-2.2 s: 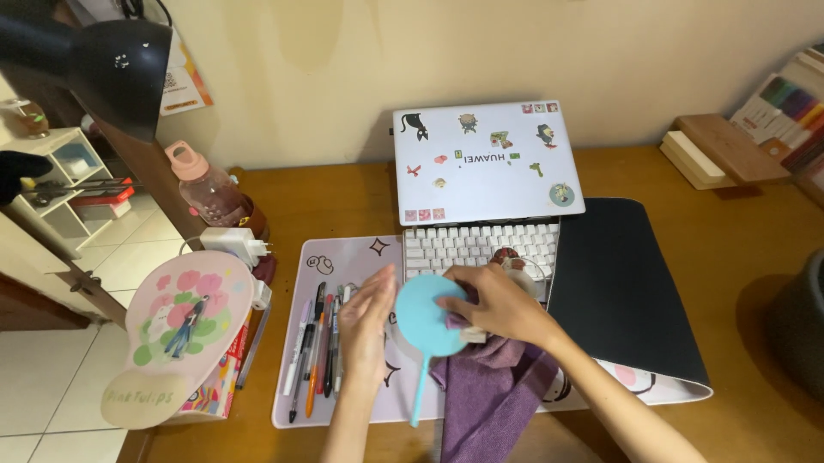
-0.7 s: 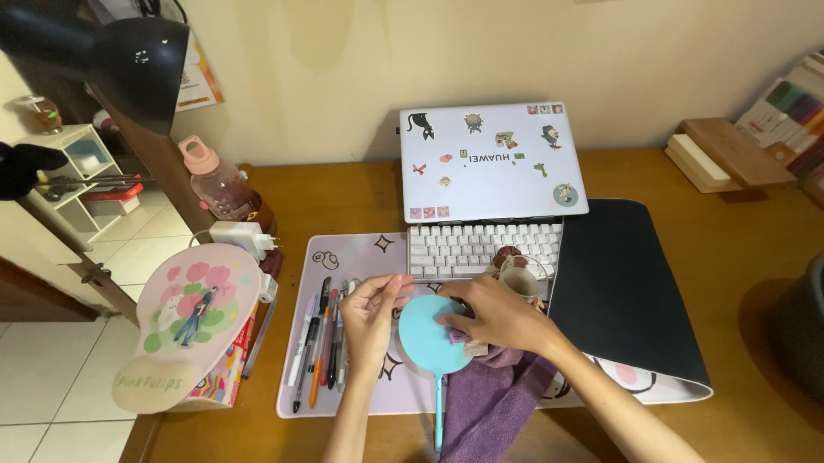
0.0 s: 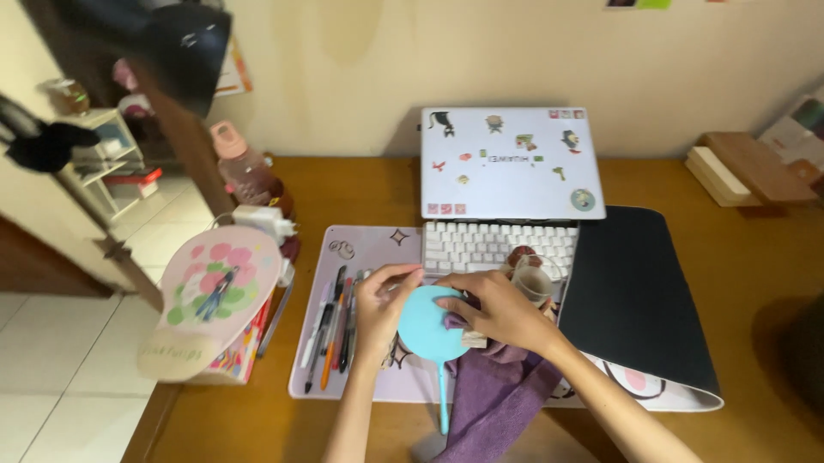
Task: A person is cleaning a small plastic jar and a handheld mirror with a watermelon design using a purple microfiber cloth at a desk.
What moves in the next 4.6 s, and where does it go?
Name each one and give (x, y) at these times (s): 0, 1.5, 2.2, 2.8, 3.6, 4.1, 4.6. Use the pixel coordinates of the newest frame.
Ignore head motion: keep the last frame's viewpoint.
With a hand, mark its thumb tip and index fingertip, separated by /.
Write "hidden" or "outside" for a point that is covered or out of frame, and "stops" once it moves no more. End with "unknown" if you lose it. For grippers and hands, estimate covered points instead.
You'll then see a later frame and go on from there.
turquoise watermelon hand mirror: (434, 325) (329, 429) (402, 296) (415, 257) (420, 262) (408, 259) (406, 258)
purple microfiber cloth: (498, 399) (465, 400) (486, 390) (480, 377) (477, 362) stops
left hand: (423, 273)/(419, 263) outside (416, 323)/(429, 314) (421, 286)/(420, 260) (424, 293)/(418, 262) (371, 282)/(398, 314) (389, 274)/(409, 295)
right hand: (442, 300)/(429, 295) (330, 404)/(319, 391) (432, 269)/(433, 253) (412, 281)/(408, 248) (409, 303)/(400, 280) (410, 307)/(395, 277) (444, 275)/(407, 237)

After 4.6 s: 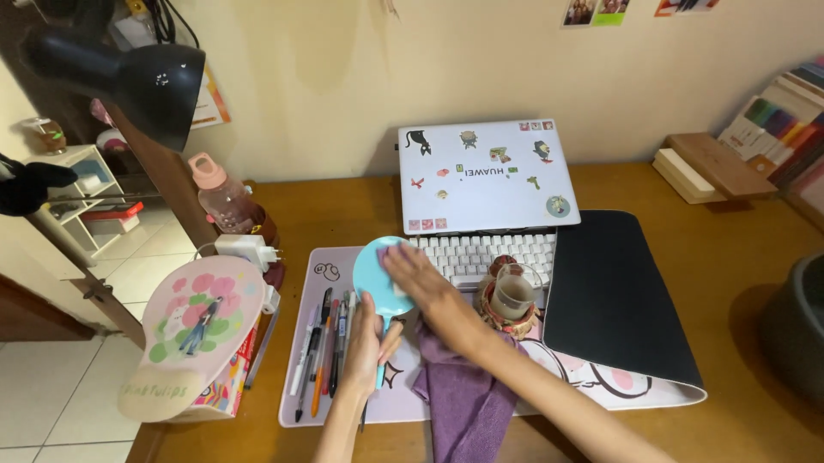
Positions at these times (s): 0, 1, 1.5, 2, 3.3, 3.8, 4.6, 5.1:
turquoise watermelon hand mirror: (385, 278) (365, 275) (389, 273) (375, 277) (415, 169) (435, 180) (457, 204) (445, 241)
purple microfiber cloth: (466, 379) (473, 343) (460, 359) (462, 364) (451, 291) (466, 292) (501, 339) (494, 353)
left hand: (369, 295)/(391, 314) (397, 306)/(367, 272) (388, 322)/(389, 302) (379, 310)/(380, 292) (418, 209)/(415, 243) (436, 221)/(449, 214) (443, 231)/(464, 241) (426, 265)/(445, 284)
right hand: (424, 292)/(383, 257) (476, 240)/(480, 190) (388, 327)/(362, 305) (399, 327)/(371, 306) (453, 316)/(441, 314) (416, 354)/(427, 362) (484, 277)/(477, 283) (454, 272)/(440, 264)

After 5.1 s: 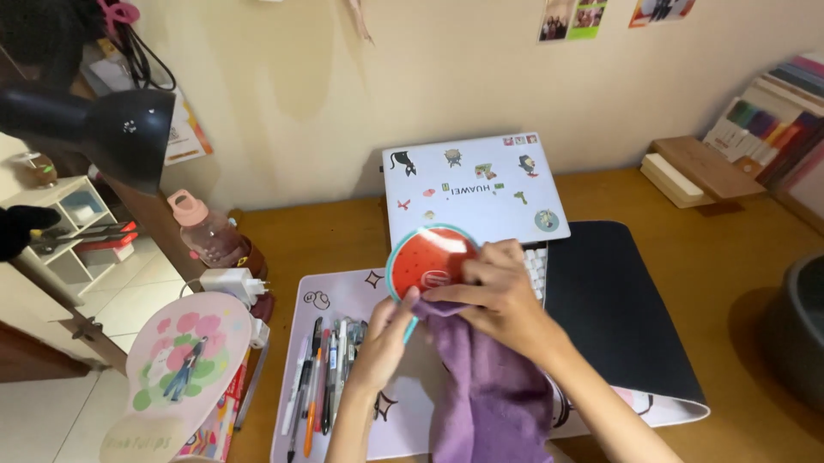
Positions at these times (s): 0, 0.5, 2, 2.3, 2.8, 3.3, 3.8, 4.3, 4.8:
turquoise watermelon hand mirror: (431, 268) (394, 295) (390, 296) (392, 313) (386, 312) (386, 312) (388, 313) (385, 309) (402, 318)
purple microfiber cloth: (485, 386) (480, 395) (462, 399) (466, 397) (468, 390) (469, 395) (472, 396) (471, 387) (470, 403)
left hand: (413, 293)/(435, 310) (317, 326)/(376, 253) (323, 320)/(377, 290) (325, 294)/(388, 260) (329, 306)/(380, 258) (334, 303)/(382, 260) (349, 304)/(386, 262) (345, 303)/(380, 263) (369, 304)/(404, 269)
right hand: (441, 301)/(426, 293) (420, 297)/(399, 297) (396, 347)/(366, 337) (424, 302)/(398, 282) (418, 324)/(393, 303) (414, 342)/(396, 321) (435, 325)/(399, 301) (398, 369)/(385, 348) (418, 322)/(398, 304)

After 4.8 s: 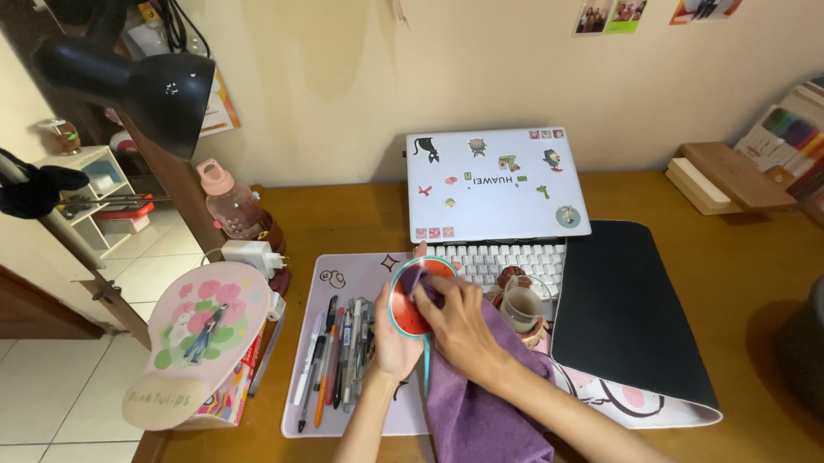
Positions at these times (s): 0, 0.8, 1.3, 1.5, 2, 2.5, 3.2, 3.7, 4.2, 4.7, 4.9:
turquoise watermelon hand mirror: (421, 298) (430, 294) (429, 303) (418, 292) (417, 286) (423, 283) (428, 282) (390, 286) (403, 293) (415, 302) (419, 301)
purple microfiber cloth: (483, 386) (487, 386) (485, 392) (486, 386) (480, 377) (480, 375) (476, 376) (476, 384) (479, 375) (481, 363) (482, 362)
left hand: (390, 282)/(425, 250) (399, 284)/(430, 289) (405, 280)/(434, 247) (376, 276)/(438, 282) (350, 294)/(422, 281) (356, 291)/(426, 279) (361, 285)/(422, 283) (332, 270)/(385, 235) (353, 262)/(398, 241) (381, 278)/(426, 260) (366, 280)/(430, 261)
right hand: (434, 305)/(417, 285) (431, 329)/(414, 309) (444, 309)/(420, 289) (423, 335)/(400, 319) (415, 342)/(387, 322) (407, 337)/(385, 316) (410, 332)/(385, 315) (410, 340)/(378, 327) (435, 306)/(416, 299) (426, 293)/(412, 275) (435, 291)/(416, 275)

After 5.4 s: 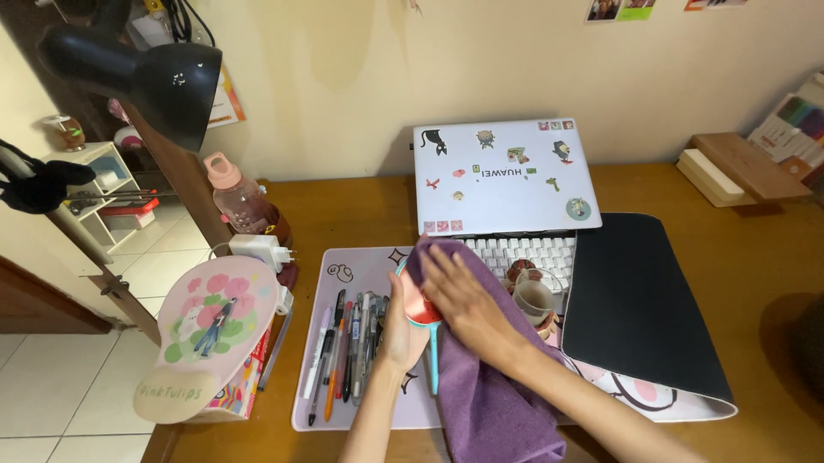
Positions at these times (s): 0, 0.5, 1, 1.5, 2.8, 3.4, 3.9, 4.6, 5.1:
turquoise watermelon hand mirror: (422, 298) (421, 282) (391, 278) (392, 278) (422, 298) (427, 289) (396, 283) (431, 289) (406, 272)
left hand: (387, 264)/(431, 243) (372, 268)/(410, 230) (339, 277)/(367, 235) (335, 270)/(376, 233) (374, 277)/(436, 257) (366, 280)/(438, 268) (348, 265)/(392, 241) (374, 278)/(428, 266) (363, 263)/(380, 224)
right hand: (439, 293)/(416, 276) (466, 287)/(438, 258) (449, 326)/(413, 307) (438, 308)/(416, 295) (419, 323)/(403, 295) (419, 330)/(398, 311) (432, 329)/(396, 312) (423, 311)/(402, 289) (454, 289)/(434, 266)

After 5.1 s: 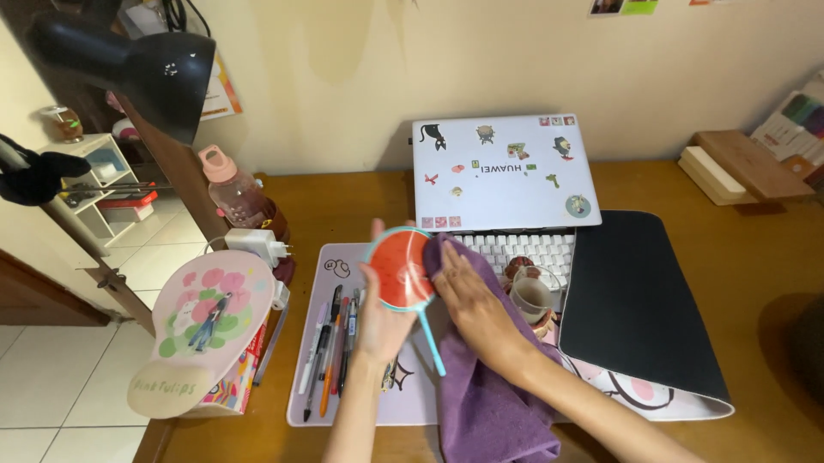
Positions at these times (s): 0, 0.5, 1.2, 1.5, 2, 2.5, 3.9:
turquoise watermelon hand mirror: (403, 270) (396, 266) (388, 264) (393, 264) (422, 276) (410, 272) (398, 287)
purple microfiber cloth: (491, 360) (488, 367) (487, 369) (487, 371) (487, 356) (488, 356) (482, 388)
left hand: (358, 261)/(377, 222) (349, 260)/(369, 220) (343, 261)/(355, 226) (348, 256)/(364, 224) (386, 266)/(406, 232) (373, 256)/(397, 231) (346, 287)/(380, 224)
right hand: (452, 287)/(431, 264) (422, 329)/(398, 304) (431, 323)/(411, 297) (431, 329)/(402, 306) (443, 290)/(416, 271) (460, 275)/(432, 243) (437, 356)/(405, 307)

